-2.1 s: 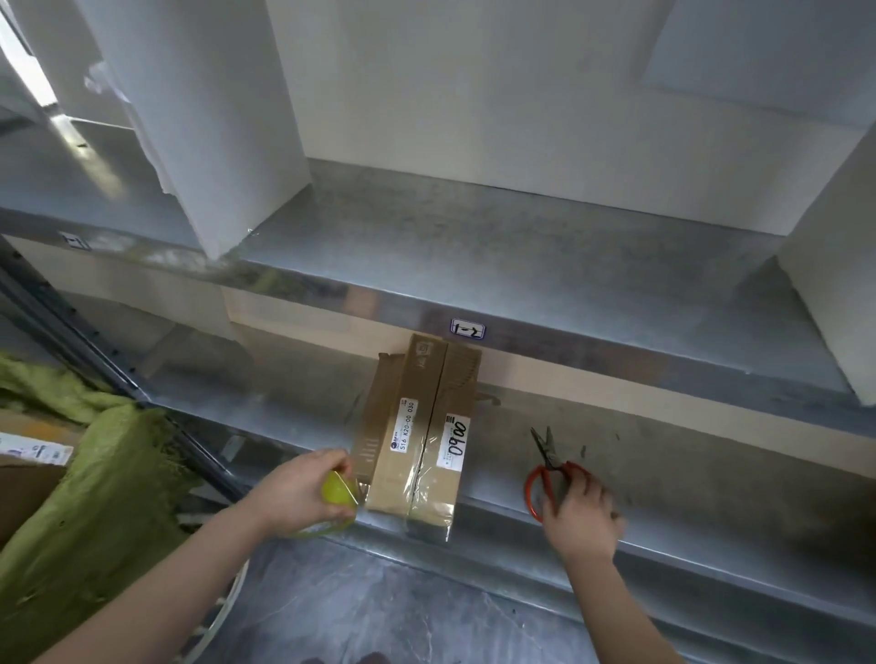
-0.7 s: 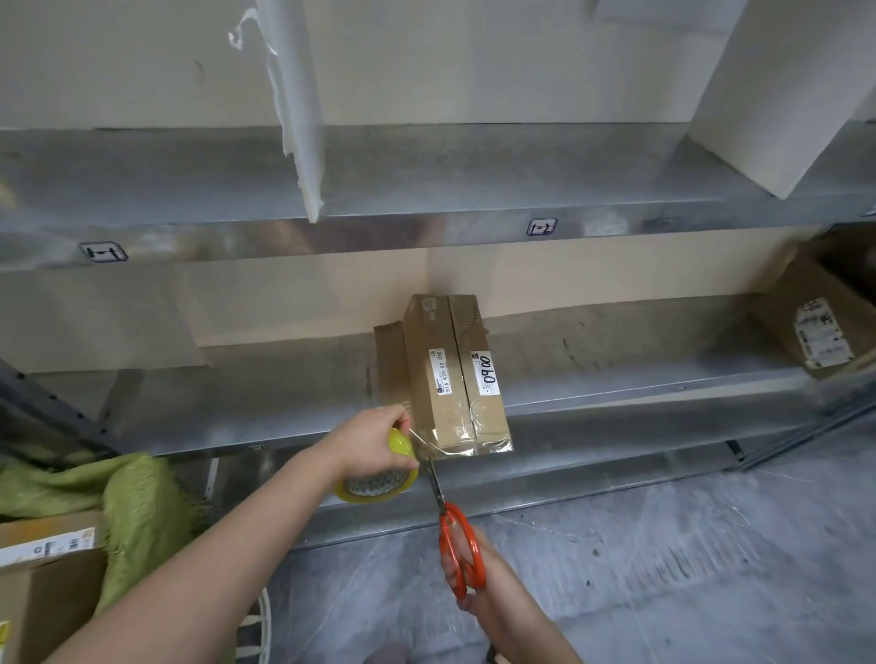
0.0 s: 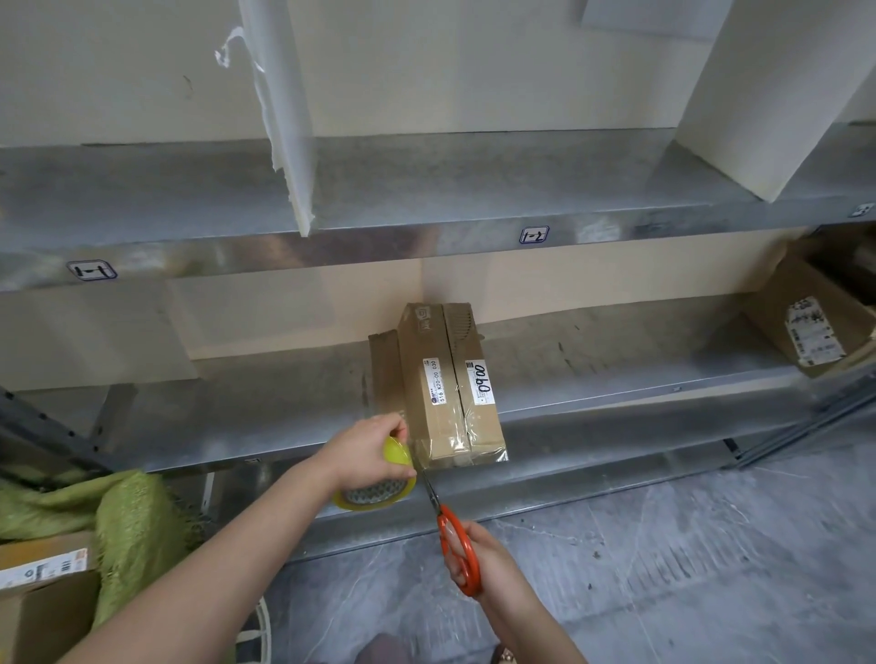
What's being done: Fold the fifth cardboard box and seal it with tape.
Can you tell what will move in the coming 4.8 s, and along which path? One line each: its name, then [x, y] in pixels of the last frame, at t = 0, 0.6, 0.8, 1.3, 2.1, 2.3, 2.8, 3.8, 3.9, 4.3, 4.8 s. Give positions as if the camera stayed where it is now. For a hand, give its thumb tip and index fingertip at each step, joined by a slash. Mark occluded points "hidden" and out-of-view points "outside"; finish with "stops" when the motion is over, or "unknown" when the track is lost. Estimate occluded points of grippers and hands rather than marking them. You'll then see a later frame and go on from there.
yellow roll of packing tape: [376, 479] [378, 476] [380, 476] [401, 478] [406, 478] [402, 480] [384, 492] [364, 444] [362, 442] [335, 435] [254, 396]
red-handled scissors: [450, 531] [507, 523] [586, 491] [565, 386] [549, 381] stops
left hand: [417, 470]/[402, 444] [414, 468]/[398, 440] [419, 465]/[401, 439] [437, 464]/[413, 440] [444, 463]/[420, 439] [442, 464]/[420, 440] [416, 482]/[397, 454] [383, 453]/[370, 430] [374, 452]/[367, 428] [350, 449]/[342, 410] [292, 419]/[286, 376]
right hand: [447, 538]/[443, 538] [494, 539]/[505, 507] [572, 522]/[582, 482] [562, 393]/[574, 374] [541, 443]/[538, 407] [501, 462]/[494, 429] [463, 446]/[467, 414] [378, 444]/[377, 422] [368, 445]/[371, 424] [348, 423]/[348, 421] [300, 418]/[301, 421]

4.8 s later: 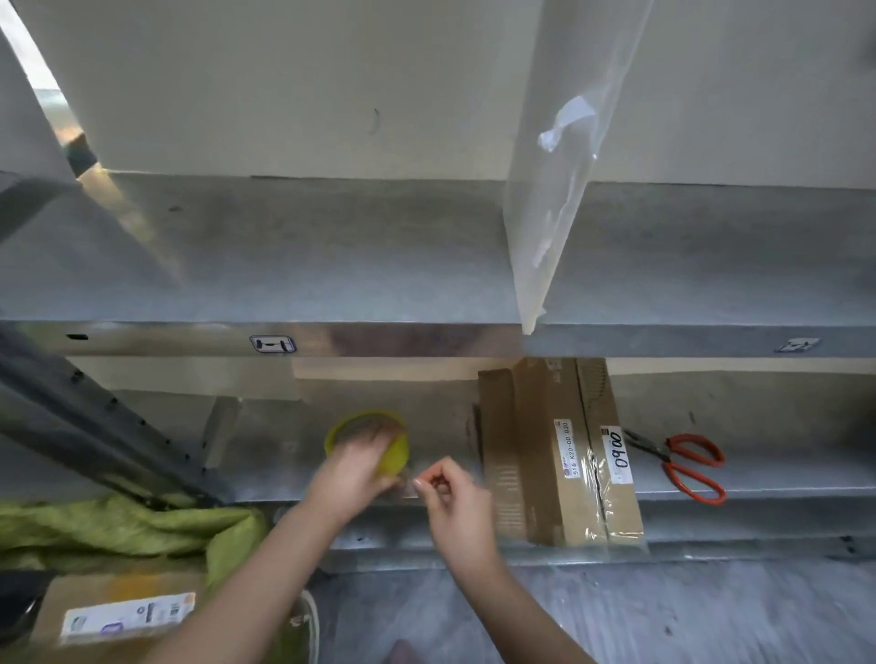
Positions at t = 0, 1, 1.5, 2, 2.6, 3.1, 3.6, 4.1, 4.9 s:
left hand: [403, 475]/[398, 422] [389, 487]/[389, 440] [514, 558]/[502, 493] [622, 609]/[598, 546] [567, 573]/[560, 528] [583, 576]/[550, 547] [560, 570]/[542, 568] [574, 546]/[548, 491] [575, 533]/[559, 481]
right hand: [419, 482]/[421, 489] [435, 464]/[453, 450] [515, 555]/[499, 512] [666, 570]/[646, 522] [643, 567]/[636, 511] [641, 562]/[636, 508] [639, 562]/[632, 510] [620, 548]/[627, 499] [615, 530]/[624, 483]

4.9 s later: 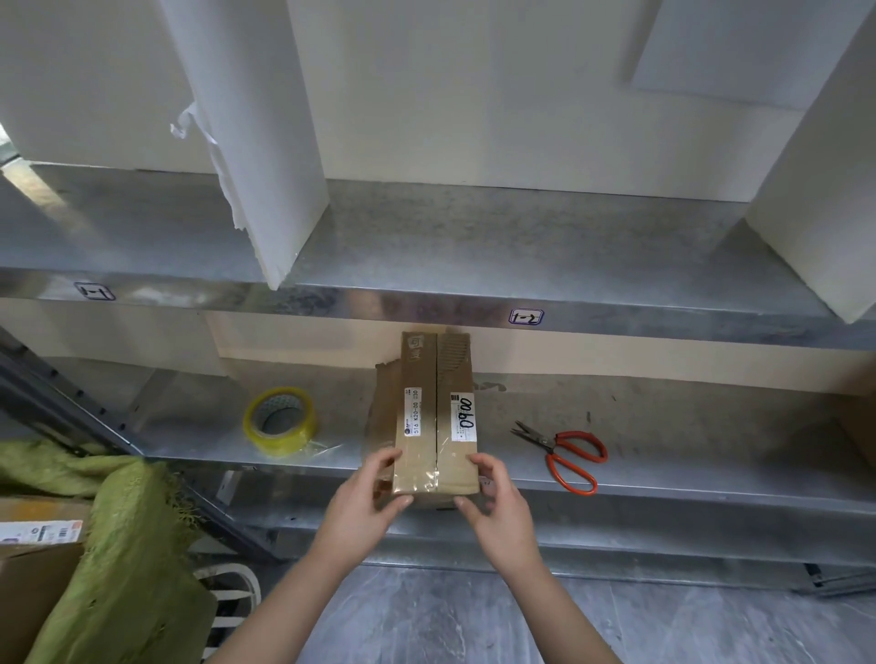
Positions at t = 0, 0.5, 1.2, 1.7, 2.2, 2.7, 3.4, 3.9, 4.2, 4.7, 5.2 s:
narrow cardboard box labeled 0900: [433, 415] [444, 424] [451, 430] [444, 457] [448, 428] [463, 378] [444, 423] [451, 420] [529, 421] [853, 482] outside
left hand: [412, 497]/[404, 450] [399, 427]/[404, 394] [431, 457]/[423, 426] [432, 481]/[408, 436] [450, 409]/[411, 365] [440, 401]/[404, 352] [432, 502]/[428, 481] [391, 473]/[376, 415] [451, 470]/[440, 407] [724, 531]/[707, 456] outside/[851, 456]
right hand: [455, 499]/[467, 457] [510, 425]/[490, 402] [496, 454]/[490, 438] [461, 491]/[479, 459] [479, 396]/[496, 379] [495, 426]/[507, 378] [451, 505]/[492, 437] [462, 489]/[496, 424] [550, 500]/[585, 434] outside outside

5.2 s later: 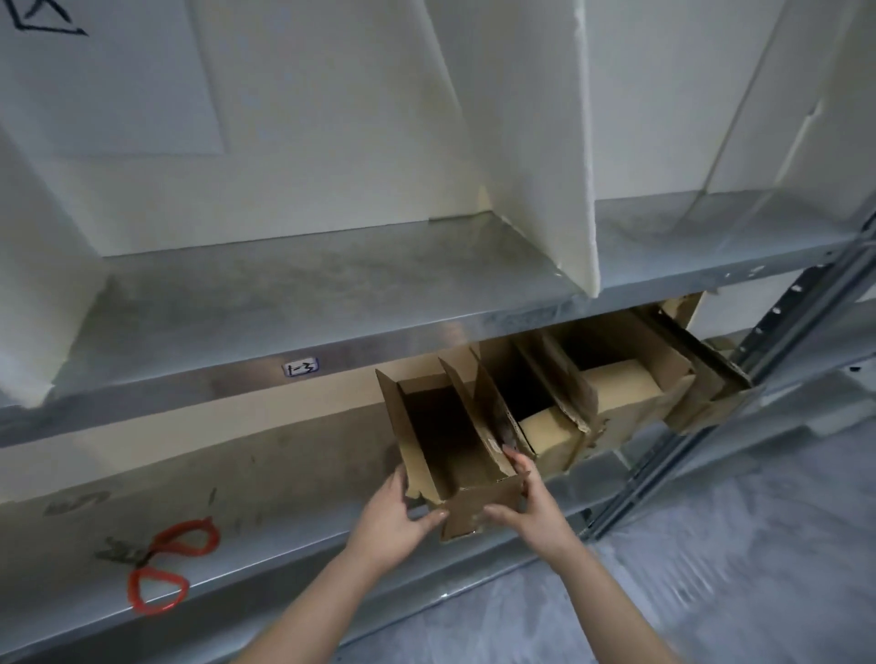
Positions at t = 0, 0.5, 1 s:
left hand: [449, 506]/[418, 458] [460, 501]/[439, 475] [401, 486]/[396, 444]
right hand: [484, 511]/[499, 451] [496, 493]/[521, 478] [502, 497]/[533, 469]

